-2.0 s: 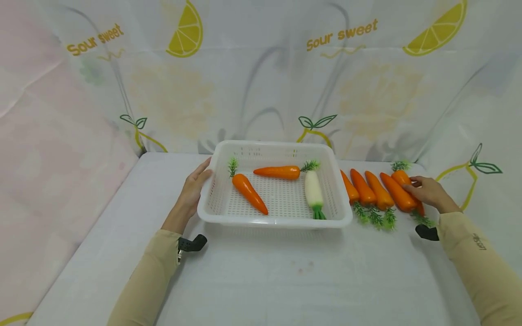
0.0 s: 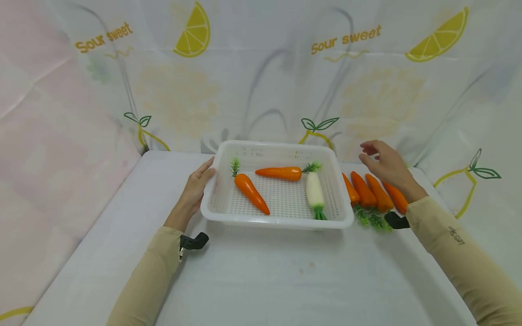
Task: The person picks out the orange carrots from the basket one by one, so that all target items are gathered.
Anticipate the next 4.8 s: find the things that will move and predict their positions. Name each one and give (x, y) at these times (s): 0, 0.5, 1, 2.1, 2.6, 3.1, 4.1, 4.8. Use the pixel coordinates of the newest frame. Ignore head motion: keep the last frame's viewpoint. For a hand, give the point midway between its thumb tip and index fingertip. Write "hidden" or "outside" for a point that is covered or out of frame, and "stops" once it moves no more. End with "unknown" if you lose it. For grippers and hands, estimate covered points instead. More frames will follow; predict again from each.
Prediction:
orange toy carrot: (282, 173) (282, 173) (282, 173) (280, 174) (279, 177) (287, 169) (352, 139) (411, 149)
right hand: (357, 151) (335, 142) (309, 150) (290, 174) (289, 181) (291, 168) (376, 130) (438, 139)

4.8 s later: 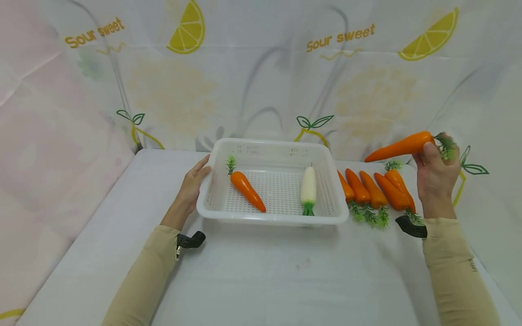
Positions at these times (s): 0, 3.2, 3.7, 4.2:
orange toy carrot: (404, 147) (407, 188) stops
right hand: (429, 137) (407, 174) unknown

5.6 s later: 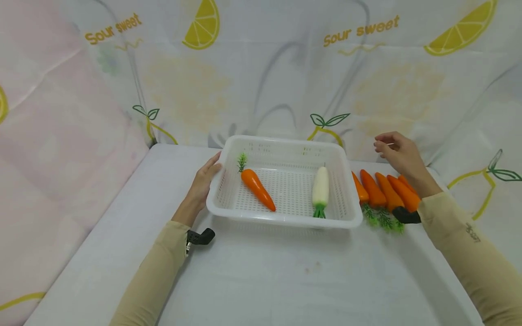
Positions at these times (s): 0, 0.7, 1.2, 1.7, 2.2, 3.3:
orange toy carrot: (257, 188) (257, 188) (257, 188) (257, 188) (257, 188) (269, 173)
right hand: (373, 140) (332, 127) (290, 137) (269, 153) (255, 174) (265, 174)

